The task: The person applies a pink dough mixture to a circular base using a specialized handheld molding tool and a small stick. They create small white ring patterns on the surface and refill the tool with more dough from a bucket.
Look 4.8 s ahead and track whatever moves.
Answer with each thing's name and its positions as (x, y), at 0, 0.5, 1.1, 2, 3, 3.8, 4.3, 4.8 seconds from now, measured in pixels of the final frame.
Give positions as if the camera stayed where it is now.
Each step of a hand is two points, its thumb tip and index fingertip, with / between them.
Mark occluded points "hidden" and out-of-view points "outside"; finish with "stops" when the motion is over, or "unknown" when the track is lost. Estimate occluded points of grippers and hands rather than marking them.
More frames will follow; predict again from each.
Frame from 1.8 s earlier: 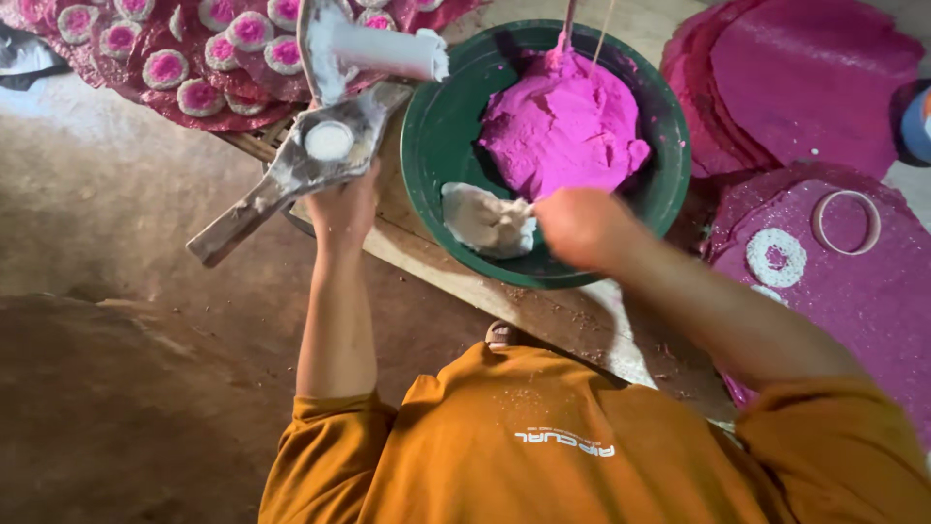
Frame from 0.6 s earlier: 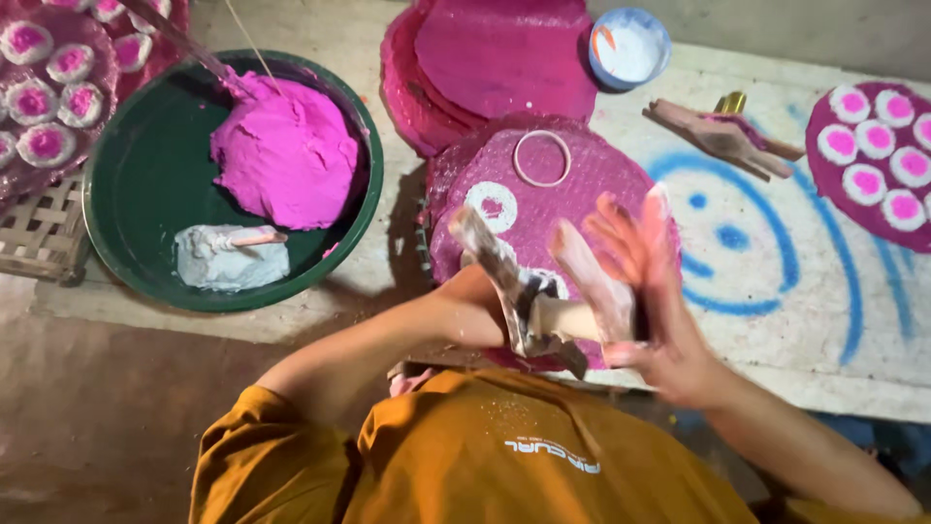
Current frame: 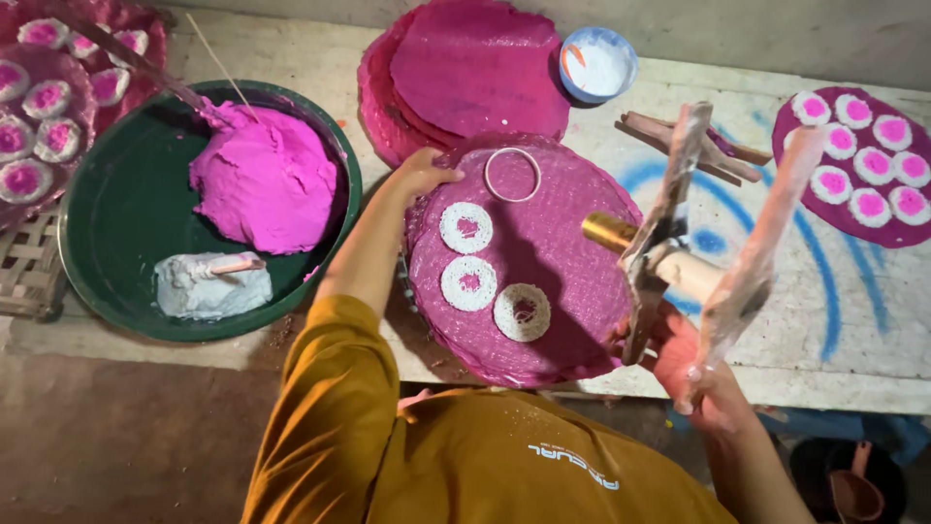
wooden press base with brass barrel: (650, 245) (628, 212) (533, 237) (459, 236) (439, 227) (667, 259) (679, 279) (612, 243)
wooden press plunger: (735, 284) (710, 254) (599, 249) (500, 196) (479, 201) (741, 292) (746, 313) (683, 262)
thin pale ring mold: (512, 175) (512, 175) (452, 241) (434, 243) (434, 243) (464, 237) (497, 206) (468, 226)
round pink mesh mat: (524, 262) (536, 241) (517, 244) (517, 244) (517, 244) (517, 244) (535, 256) (504, 238)
left hand: (464, 179)/(457, 170) (450, 279)/(405, 231) (460, 261)/(459, 237) (349, 142)/(377, 122) (344, 114)/(377, 122) (459, 271)/(463, 184) (439, 204)/(437, 173) (452, 259)/(460, 245)
right hand: (688, 374)/(635, 294) (668, 326)/(613, 264) (588, 318)/(547, 295) (557, 233)/(553, 263) (521, 233)/(521, 277) (754, 343)/(651, 313) (753, 374)/(653, 330) (697, 320)/(601, 300)

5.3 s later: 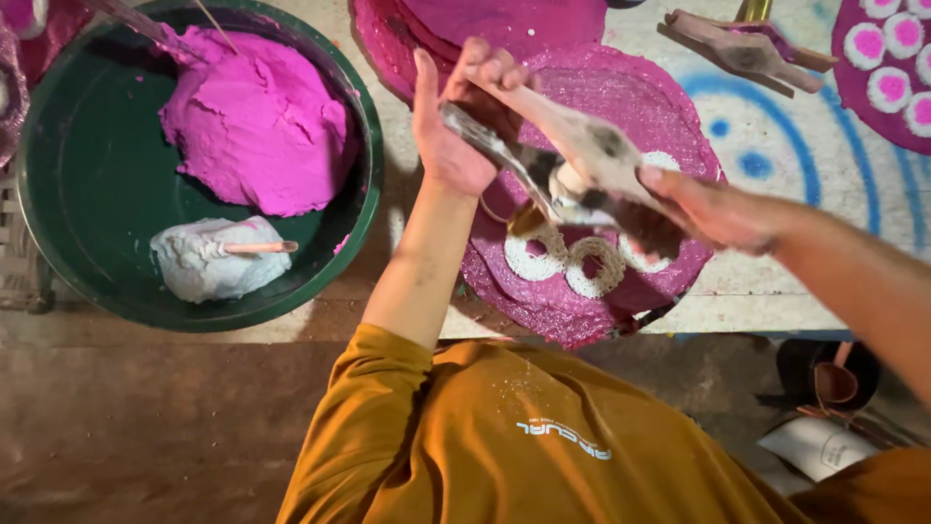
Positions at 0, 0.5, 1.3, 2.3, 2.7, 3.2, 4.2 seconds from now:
wooden press base with brass barrel: (545, 189) (526, 174) (552, 165) (685, 158) (562, 131) (547, 131) (733, 99)
wooden press plunger: (596, 150) (561, 141) (599, 139) (737, 156) (592, 89) (564, 95) (781, 86)
thin pale ring mold: (509, 192) (509, 192) (509, 192) (545, 129) (531, 145) (531, 145) (537, 129)
left hand: (406, 48)/(467, 76) (403, 71)/(436, 91) (450, 81)/(485, 79) (553, 119)/(528, 32) outside/(488, 24) (453, 28)/(460, 59) (560, 166)/(526, 81)
right hand: (643, 169)/(620, 225) (605, 158)/(623, 211) (648, 162)/(655, 205) (796, 201)/(704, 215) (633, 108)/(636, 166) (600, 112)/(634, 148) (812, 148)/(732, 173)

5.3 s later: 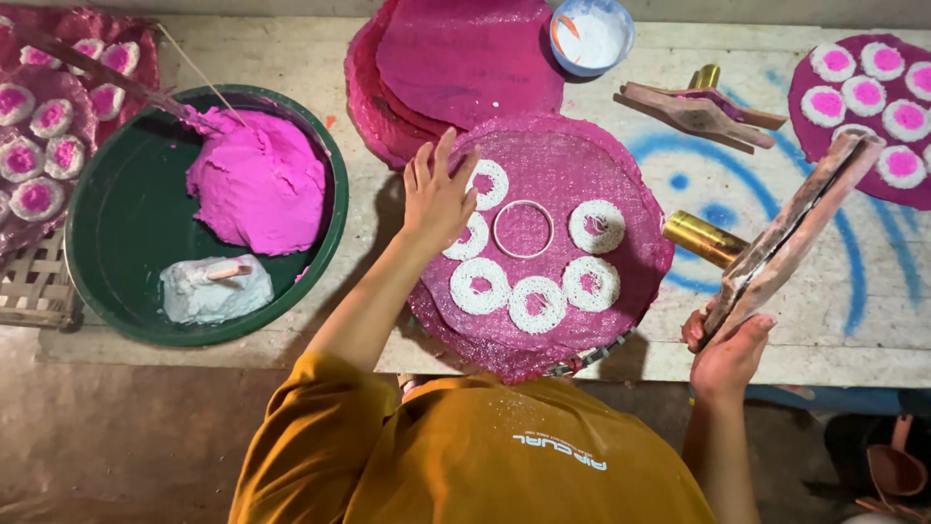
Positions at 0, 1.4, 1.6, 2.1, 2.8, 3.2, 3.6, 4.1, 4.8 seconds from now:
wooden press base with brass barrel: (742, 255) outside outside outside outside outside outside outside outside
wooden press plunger: (786, 255) outside (82, 423) outside outside outside outside outside outside
round pink mesh mat: (541, 245) outside stops
small wooden dough spatula: (221, 274) (221, 274) (210, 294) (183, 343) (172, 321) (189, 319) (122, 297) (101, 281) (164, 306)
left hand: (477, 191)/(479, 145) outside/(139, 472) outside outside outside outside (14, 379)/outside outside outside
right hand: (782, 323)/(715, 307) outside (104, 361)/(88, 366) (144, 391)/(144, 375) (110, 351)/(121, 346) (105, 355)/(109, 343) outside outside (121, 359)/(107, 331)

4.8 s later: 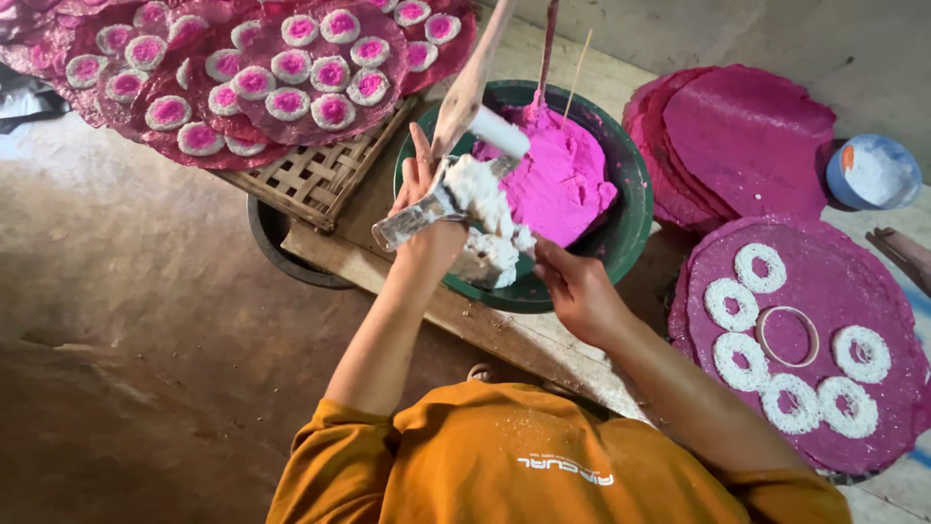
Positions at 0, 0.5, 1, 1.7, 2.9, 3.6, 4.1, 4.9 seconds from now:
wooden press base with brass barrel: (448, 201) (456, 236) (448, 242) (435, 248) (375, 201) (356, 227) (369, 194) (627, 321)
wooden press plunger: (473, 114) (537, 174) (527, 171) (504, 172) (398, 95) (438, 175) (386, 94) (867, 372)
small wooden dough spatula: (512, 233) (499, 233) (497, 238) (491, 249) (471, 196) (501, 121) (474, 181) (584, 213)
left hand: (463, 188)/(450, 151) (495, 227)/(489, 200) (481, 236)/(483, 205) (466, 252)/(463, 187) (420, 189)/(362, 140) (380, 272)/(389, 234) (395, 219)/(390, 182) (643, 375)/(657, 333)
right hand: (539, 268)/(535, 240) (532, 249)/(538, 239) (531, 253)/(531, 243) (523, 262)/(522, 251) (521, 240)/(505, 223) (577, 142)/(558, 111) (517, 202)/(504, 185) (865, 407)/(868, 309)

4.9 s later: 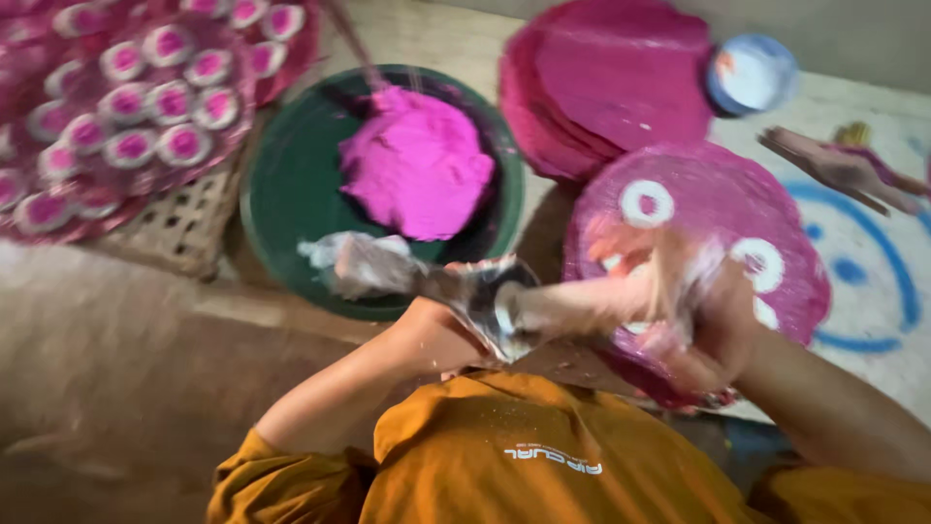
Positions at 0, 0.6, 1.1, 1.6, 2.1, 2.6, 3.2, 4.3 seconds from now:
wooden press base with brass barrel: (480, 298) (698, 269) (729, 277) (703, 259) (707, 251) (695, 240) (883, 277) outside
wooden press plunger: (633, 298) (784, 282) (821, 258) (755, 235) (754, 235) (741, 228) outside outside
thin pale ring mold: (664, 268) (664, 268) (664, 268) (664, 268) (664, 268) (664, 268) (682, 257) (665, 235)
round pink mesh mat: (695, 262) (695, 262) (695, 262) (695, 262) (695, 262) (695, 262) (695, 262) (669, 285)
small wooden dough spatula: (393, 208) (501, 219) stops
left hand: (504, 347)/(513, 302) (738, 330)/(758, 280) (694, 172)/(735, 134) (633, 144)/(659, 138) (630, 142)/(656, 146) (635, 123)/(660, 131) (681, 298)/(713, 208) (579, 258)/(554, 240)
right hand: (637, 332)/(623, 237) (847, 367)/(790, 309) (859, 304)/(790, 336) (805, 268)/(769, 286) (804, 264)/(775, 316) (780, 265)/(754, 309) outside/(876, 339) outside/(884, 382)

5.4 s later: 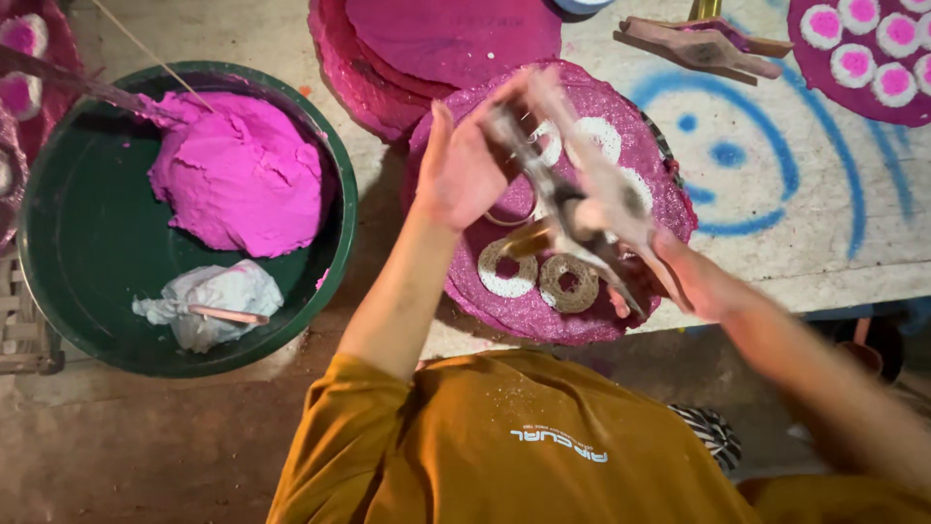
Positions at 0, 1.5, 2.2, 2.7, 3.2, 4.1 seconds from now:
wooden press base with brass barrel: (560, 221) (542, 178) (711, 192) (731, 207) (508, 344) outside
wooden press plunger: (614, 196) (578, 153) (766, 185) (793, 204) (542, 395) (213, 396)
thin pale ring mold: (508, 196) (508, 196) (526, 184) (472, 223) (476, 234) (476, 234)
left hand: (430, 112)/(521, 86) (440, 99)/(473, 103) (539, 224)/(498, 141) (490, 257)/(455, 171) (536, 333)/(550, 319) outside/(151, 514)
right hand: (662, 233)/(605, 267) (619, 162)/(635, 204) (797, 254)/(701, 244) (805, 284)/(715, 261) (620, 414)/(615, 329) (234, 325)/(218, 317)

